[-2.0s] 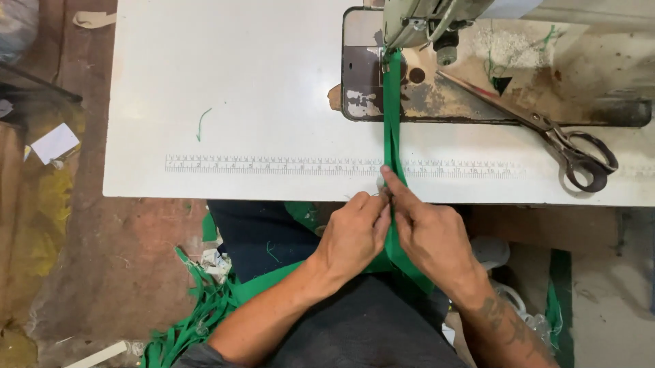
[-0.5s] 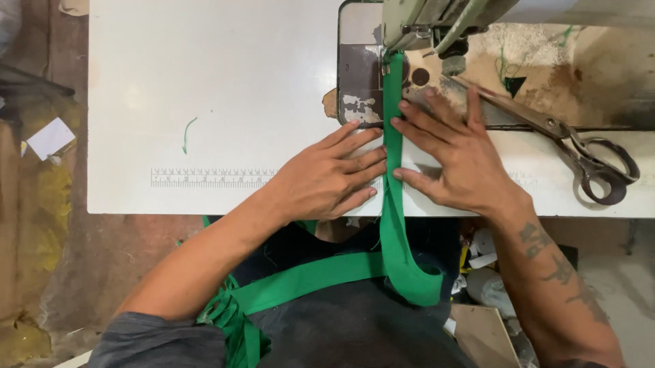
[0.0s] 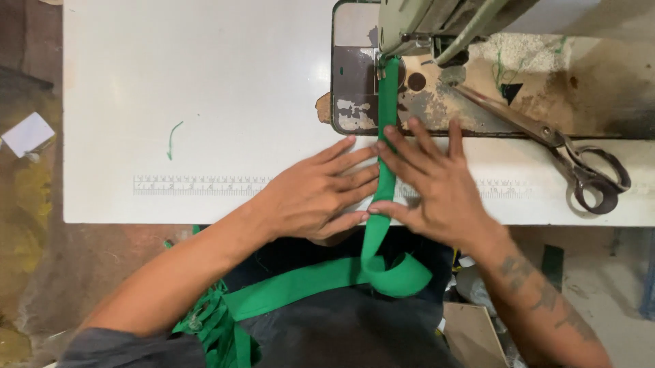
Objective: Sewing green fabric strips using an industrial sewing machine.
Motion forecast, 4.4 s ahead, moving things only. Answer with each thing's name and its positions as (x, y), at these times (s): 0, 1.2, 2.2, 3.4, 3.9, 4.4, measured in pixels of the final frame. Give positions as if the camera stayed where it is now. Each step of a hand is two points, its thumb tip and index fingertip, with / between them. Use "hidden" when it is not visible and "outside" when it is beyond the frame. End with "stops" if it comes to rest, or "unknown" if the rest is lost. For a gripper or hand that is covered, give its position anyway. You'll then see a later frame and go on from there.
long green fabric strip: (385, 192) (398, 196) (389, 188) (386, 202) (391, 201) (386, 189)
left hand: (370, 218)/(378, 180) (376, 164)/(371, 131) (373, 186)/(381, 164) (369, 199)/(385, 163) (372, 199)/(383, 172) (371, 197)/(378, 159)
right hand: (371, 209)/(376, 140) (396, 206)/(418, 174) (387, 240)/(373, 193) (390, 173)/(389, 120) (384, 179)/(385, 127) (373, 174)/(381, 120)

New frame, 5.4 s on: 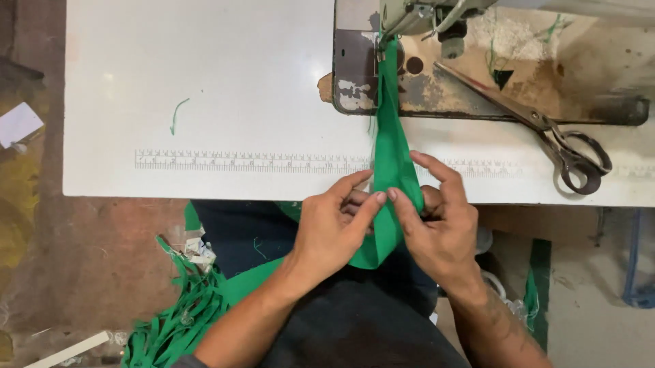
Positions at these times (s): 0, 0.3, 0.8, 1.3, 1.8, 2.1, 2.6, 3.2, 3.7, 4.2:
left hand: (379, 199)/(372, 174) (380, 206)/(385, 193) (363, 107)/(355, 94) (379, 144)/(382, 138) (379, 146)/(370, 109) (383, 178)/(388, 163) (373, 179)/(384, 149) (372, 180)/(385, 152) (372, 179)/(389, 137) (375, 169)/(386, 143)
right hand: (396, 194)/(414, 156) (396, 206)/(379, 171) (391, 211)/(377, 178) (390, 211)/(378, 183) (392, 211)/(378, 191) (390, 213)/(379, 194) (387, 254)/(384, 214) (379, 259)/(378, 235) (397, 154)/(396, 100) (388, 159)/(388, 108)

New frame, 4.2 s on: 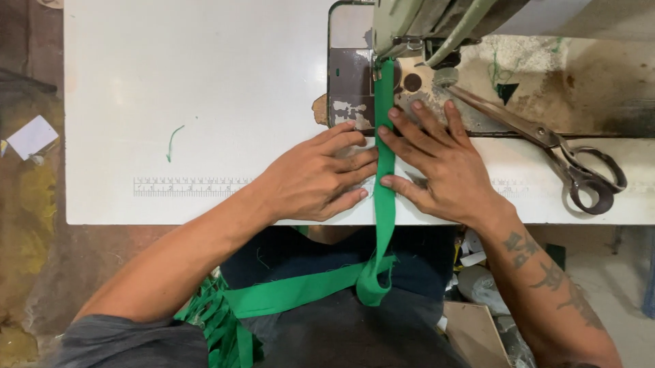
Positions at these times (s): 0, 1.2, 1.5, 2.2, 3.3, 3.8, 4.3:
long green fabric strip: (385, 202) (375, 208) (403, 239) (383, 230) (396, 192) (389, 194) (389, 204)
left hand: (368, 194)/(380, 165) (360, 154)/(369, 123) (295, 310)/(291, 281) (362, 274)/(348, 272) (383, 209)/(376, 189) (374, 220)/(380, 200) (388, 240)/(376, 198)
right hand: (383, 180)/(381, 129) (388, 155)/(408, 126) (385, 201)/(397, 166) (402, 192)/(424, 175) (395, 204)/(424, 181) (398, 213)/(401, 193) (385, 186)/(382, 141)

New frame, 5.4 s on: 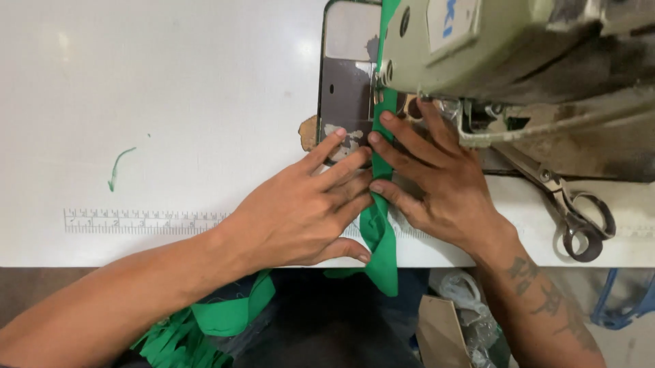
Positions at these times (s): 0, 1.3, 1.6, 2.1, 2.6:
long green fabric strip: (377, 225) (377, 238) (383, 202) (372, 251) (374, 246)
left hand: (375, 262)/(364, 188) (367, 241)/(366, 225) (358, 260)/(356, 243) (360, 236)/(375, 199) (359, 248)/(373, 205)
right hand: (377, 181)/(373, 138) (391, 246)/(375, 209) (379, 246)/(365, 210) (396, 232)/(416, 175) (360, 232)/(373, 169)

